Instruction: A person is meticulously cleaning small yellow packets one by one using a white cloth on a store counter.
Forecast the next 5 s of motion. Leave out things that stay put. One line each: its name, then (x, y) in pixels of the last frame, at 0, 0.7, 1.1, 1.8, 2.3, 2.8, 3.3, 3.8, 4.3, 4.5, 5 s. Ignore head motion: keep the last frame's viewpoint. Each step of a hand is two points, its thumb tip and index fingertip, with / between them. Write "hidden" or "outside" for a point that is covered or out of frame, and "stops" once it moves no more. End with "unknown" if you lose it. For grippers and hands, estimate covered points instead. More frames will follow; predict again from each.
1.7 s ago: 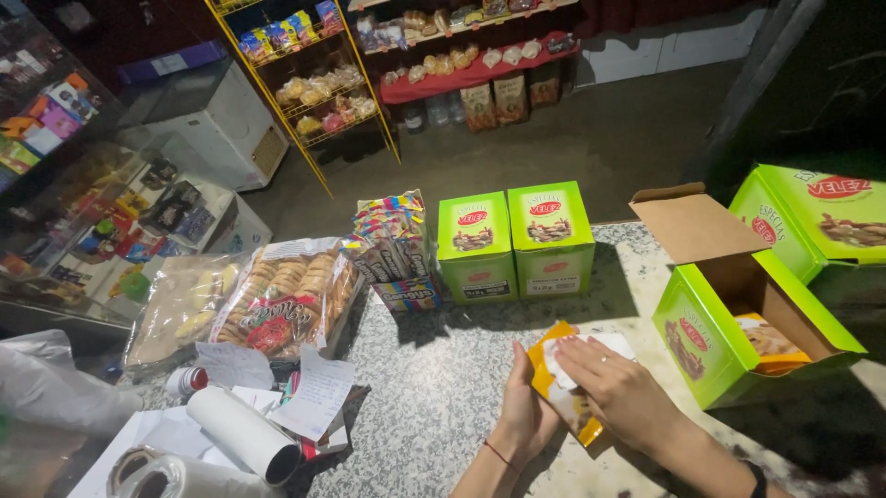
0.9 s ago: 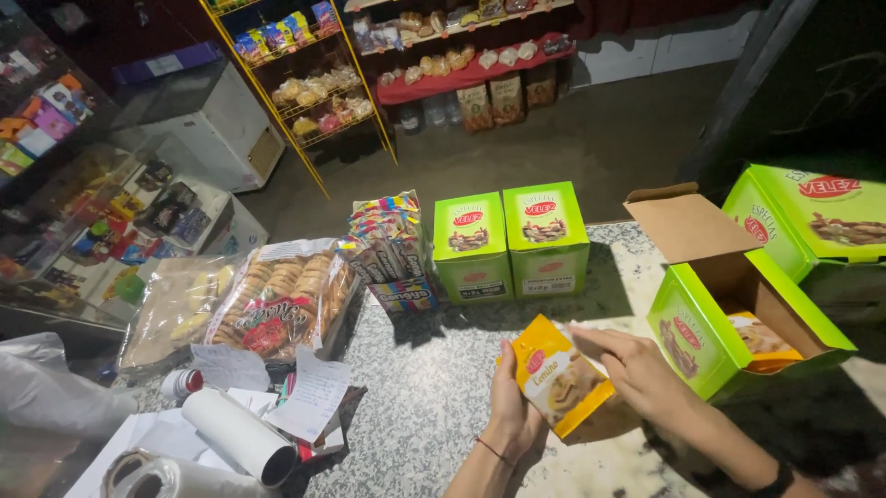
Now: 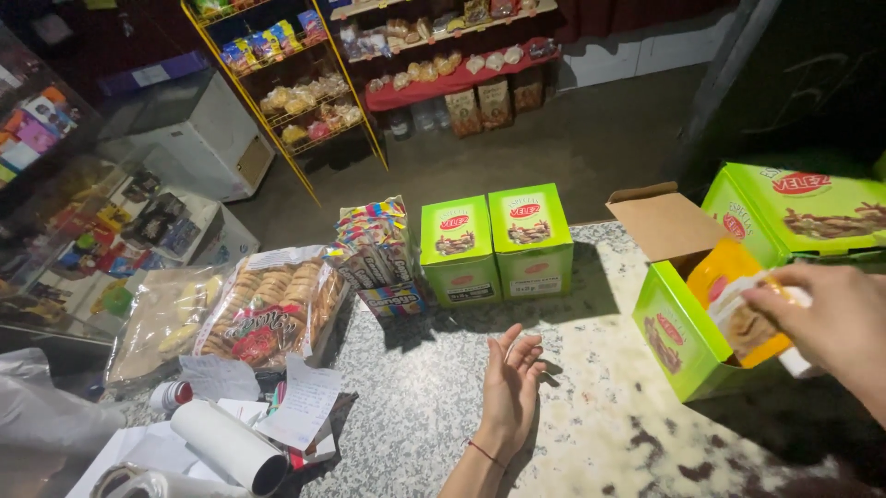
small yellow packet: (741, 302) (712, 334) (712, 334) (712, 334) hidden hidden hidden hidden hidden hidden hidden
white cloth: (768, 315) (556, 369) (574, 374) stops
green Velez box of yellow packets: (713, 329) (713, 329) (717, 323) (682, 329) (681, 331) (676, 324) (669, 314) (672, 313) (676, 310) (672, 307) (639, 257)
left hand: (488, 338)/(519, 326) (578, 386)/(579, 384) (568, 368)/(570, 356) stops
right hand: (744, 291)/(775, 283) (564, 374)/(556, 355) (742, 291)/(772, 261) (792, 265)/(772, 186) (714, 358)/(685, 321) (713, 339)/(706, 332) (688, 330)/(700, 313) (694, 346)/(689, 324) (698, 391)/(696, 337) (720, 363)/(708, 313) (678, 283)/(688, 244)

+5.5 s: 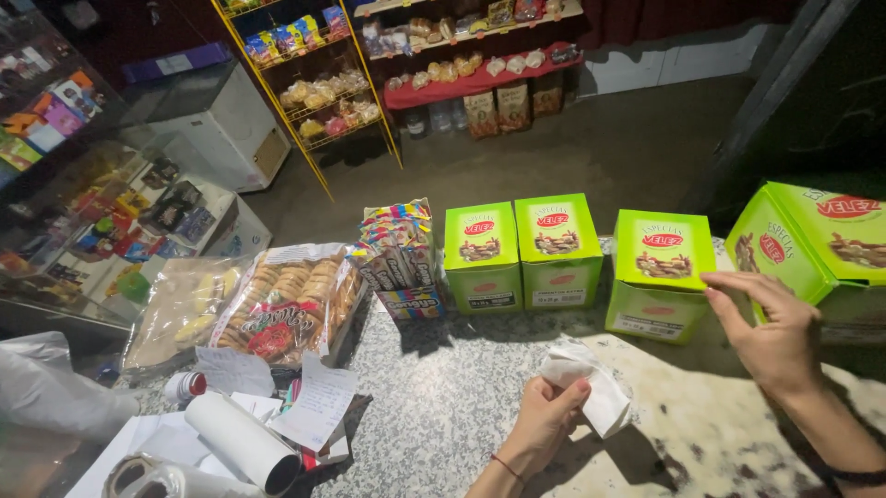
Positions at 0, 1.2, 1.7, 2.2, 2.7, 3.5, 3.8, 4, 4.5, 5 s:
white cloth: (591, 387) (588, 383) (585, 379) (589, 379) (624, 434) outside stops
green Velez box of yellow packets: (660, 274) (632, 243) stops
green Velez box of dark packets: hidden hidden hidden (881, 409) (789, 429) (782, 432) (802, 442) (800, 444) (796, 445) (790, 433)
left hand: (587, 381)/(592, 371) (584, 379)/(589, 373) (581, 374)/(587, 366) (581, 377)/(586, 370) (614, 412)/(613, 386) (650, 461)/(660, 451) (649, 459)/(656, 450) (647, 456)/(655, 450) stops
right hand: (711, 295)/(709, 279) outside unknown

